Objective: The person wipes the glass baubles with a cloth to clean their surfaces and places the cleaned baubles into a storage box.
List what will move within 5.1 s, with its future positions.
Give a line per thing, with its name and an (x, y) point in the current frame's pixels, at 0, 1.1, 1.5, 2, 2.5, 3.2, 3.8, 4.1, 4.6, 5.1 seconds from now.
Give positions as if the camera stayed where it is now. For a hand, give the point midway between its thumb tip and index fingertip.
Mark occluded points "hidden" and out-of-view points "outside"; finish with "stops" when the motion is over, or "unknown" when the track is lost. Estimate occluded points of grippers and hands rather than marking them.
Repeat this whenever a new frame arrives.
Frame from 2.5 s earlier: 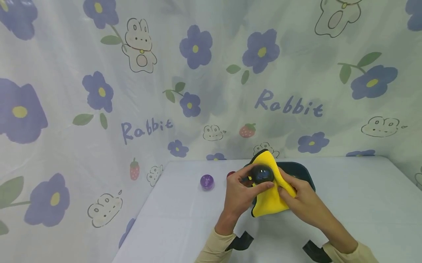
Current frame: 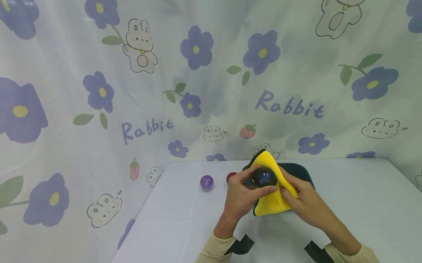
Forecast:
dark blue glass bauble: (264, 178) (265, 181) (270, 187) (268, 182) (262, 177) (262, 179) (266, 184) (267, 182) (263, 177) (262, 179)
left hand: (264, 177) (265, 182) (269, 187) (266, 182) (262, 177) (261, 181) (267, 185) (265, 181) (263, 177) (262, 177)

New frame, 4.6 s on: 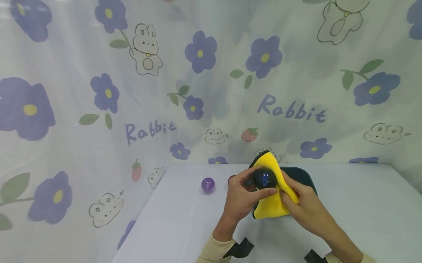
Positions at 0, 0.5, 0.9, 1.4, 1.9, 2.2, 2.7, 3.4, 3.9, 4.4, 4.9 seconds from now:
dark blue glass bauble: (264, 179) (264, 180) (263, 181) (265, 186) (270, 191) (270, 189) (266, 183) (264, 184) (269, 191) (269, 190) (265, 186)
left hand: (264, 179) (263, 178) (262, 180) (265, 186) (270, 191) (268, 187) (264, 181) (264, 183) (269, 189) (268, 187) (265, 184)

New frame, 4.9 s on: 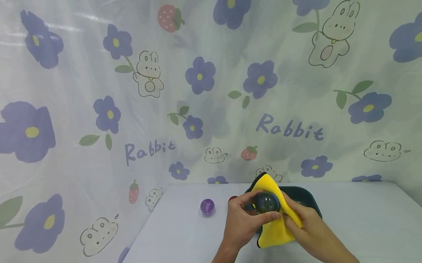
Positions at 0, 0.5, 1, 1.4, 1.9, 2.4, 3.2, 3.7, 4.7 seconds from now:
left hand: (267, 201) (263, 197) (263, 200) (268, 205) (269, 204) (266, 199) (264, 198) (272, 210) (266, 198)

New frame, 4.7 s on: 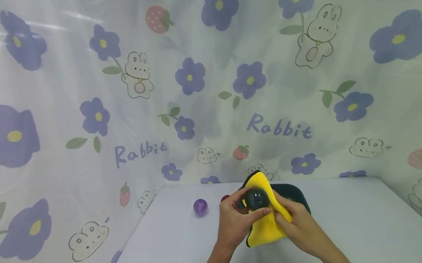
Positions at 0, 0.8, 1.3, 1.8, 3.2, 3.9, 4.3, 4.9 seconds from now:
dark blue glass bauble: (256, 199) (260, 199) (260, 206) (263, 204) (255, 196) (261, 203) (263, 203) (260, 199)
yellow cleaning cloth: (270, 210) (275, 205) (269, 200) (274, 200) (271, 203) (269, 197) (275, 202) (271, 213)
left hand: (255, 196) (257, 198) (260, 205) (261, 202) (254, 198) (261, 204) (262, 201) (257, 198)

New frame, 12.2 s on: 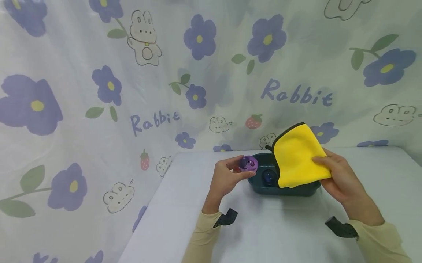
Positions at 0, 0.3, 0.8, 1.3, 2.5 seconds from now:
purple glass bauble: (249, 164) (260, 167) (270, 169) (271, 167) (280, 175)
yellow cleaning cloth: hidden (295, 157) (282, 165) (283, 168) (288, 167)
left hand: (243, 165) (254, 167) (270, 169) (268, 166) (278, 177)

